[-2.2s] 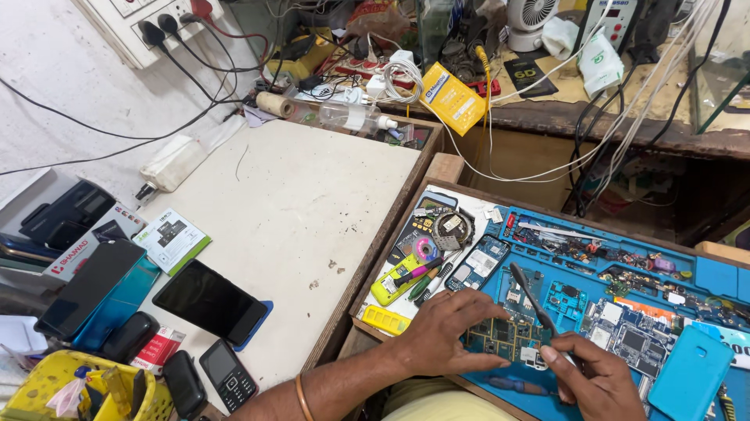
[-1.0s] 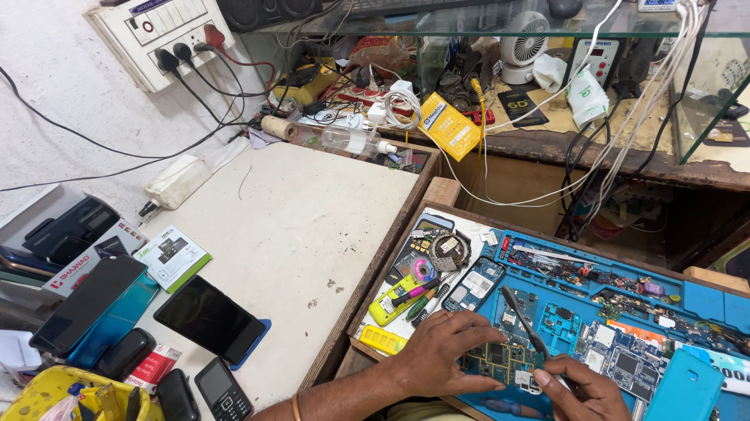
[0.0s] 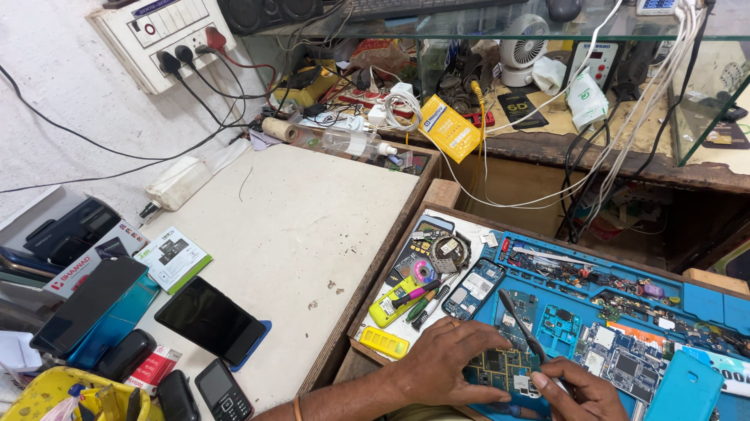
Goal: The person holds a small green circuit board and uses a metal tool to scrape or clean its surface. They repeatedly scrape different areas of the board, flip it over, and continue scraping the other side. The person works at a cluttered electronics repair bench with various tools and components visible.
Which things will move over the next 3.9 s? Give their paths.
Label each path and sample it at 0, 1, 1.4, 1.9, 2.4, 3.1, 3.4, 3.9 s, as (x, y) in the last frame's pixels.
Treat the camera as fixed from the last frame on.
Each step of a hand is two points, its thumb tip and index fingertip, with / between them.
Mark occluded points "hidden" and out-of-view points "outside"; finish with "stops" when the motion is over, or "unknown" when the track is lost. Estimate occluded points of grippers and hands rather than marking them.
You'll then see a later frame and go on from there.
green circuit board with gold-edged sections: (502, 367) (504, 363) (503, 363) (517, 350) (517, 344) (521, 350) stops
gray and white toothbrush-like cleaning tool: (534, 345) (539, 342) (537, 342) (565, 331) (555, 329) (582, 326) (585, 329) (586, 332)
left hand: (502, 401)/(502, 346) (501, 396)/(499, 340) (498, 393)/(501, 340) (494, 378)/(494, 323) (480, 326)/(488, 323) (483, 332)/(494, 327) stops
right hand: (542, 378)/(539, 376) (545, 377)/(542, 376) (543, 376)/(540, 378) (571, 365)/(562, 364) (557, 371)/(556, 360) (542, 399)/(564, 340) (542, 396)/(566, 338) (544, 402)/(569, 345)

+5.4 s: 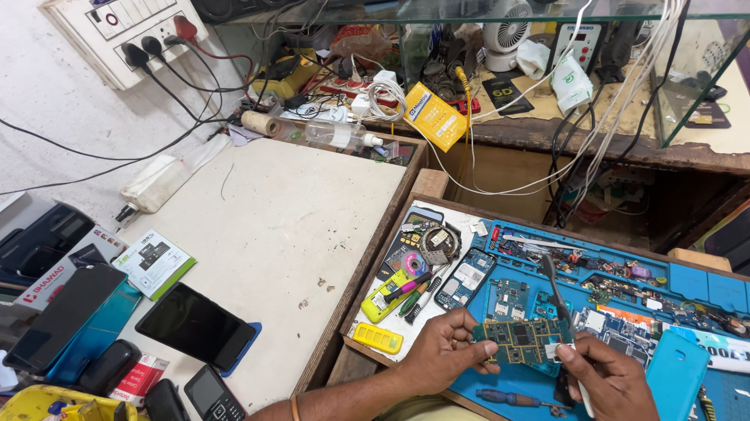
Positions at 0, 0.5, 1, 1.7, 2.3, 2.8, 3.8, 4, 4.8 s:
green circuit board with gold-edged sections: (524, 341) (527, 345) (526, 358) (518, 337) (519, 347) (525, 346) (517, 334) (514, 336) (513, 341)
gray and white toothbrush-like cleaning tool: (564, 318) (562, 318) (557, 318) (586, 312) (576, 314) (585, 314) (580, 311) (591, 308) (573, 313)
left hand: (489, 346)/(482, 340) (493, 358)/(484, 354) (500, 376)/(488, 376) (492, 350)/(481, 353) (493, 353)/(486, 350) (494, 353)/(493, 349) (477, 320)/(475, 325) (476, 317)/(473, 324) (473, 313)/(474, 322)
right hand: (564, 350)/(559, 357) (554, 359)/(557, 353) (554, 359)/(553, 353) (576, 343)/(566, 334) (568, 352)/(564, 348) (574, 351)/(570, 348) (565, 353)/(565, 338) (556, 359)/(566, 325) (528, 379)/(544, 326)

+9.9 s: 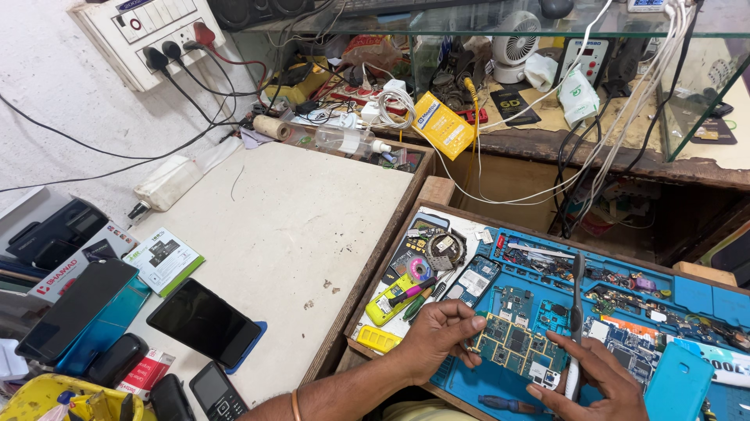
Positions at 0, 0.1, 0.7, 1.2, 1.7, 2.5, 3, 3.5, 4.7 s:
left hand: (479, 320)/(478, 330) (479, 320)/(478, 330) (479, 320)/(478, 330) (479, 321)/(478, 330) (479, 320)/(480, 329) (478, 319)/(482, 327) (494, 353)/(496, 345) (500, 371)/(497, 368) (484, 332)/(489, 338)
right hand: (534, 384)/(550, 335) (534, 384)/(550, 335) (535, 383)/(550, 336) (536, 382)/(551, 336) (537, 383)/(552, 335) (550, 380)/(563, 336) (564, 365)/(555, 357) (563, 366)/(556, 362) (566, 365)/(561, 354)

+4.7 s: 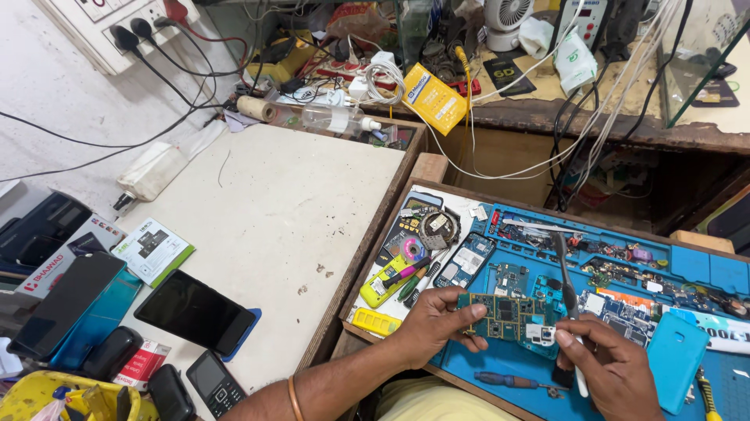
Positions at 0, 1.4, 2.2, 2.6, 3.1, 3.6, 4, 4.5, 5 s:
green circuit board with gold-edged sections: (506, 319) (502, 341) (496, 341) (494, 343) (501, 334) (499, 331) (499, 332) (501, 328) (506, 321)
gray and white toothbrush-like cleaning tool: (571, 301) (565, 308) (554, 314) (546, 318) (553, 311) (553, 312) (555, 313) (558, 307) (563, 302)
left hand: (478, 310)/(484, 316) (479, 313)/(492, 317) (480, 306)/(488, 307) (478, 305)/(485, 308) (470, 293)/(483, 302) (468, 291)/(480, 300) (469, 291)/(480, 301) (469, 290)/(479, 300) (468, 292)/(480, 295)
right hand: (561, 339)/(556, 328) (559, 356)/(551, 339) (551, 366)/(548, 351) (543, 373)/(542, 357) (550, 365)/(551, 351) (548, 364)/(546, 345) (550, 365)/(548, 350) (553, 359)/(552, 345) (560, 341)/(555, 335)

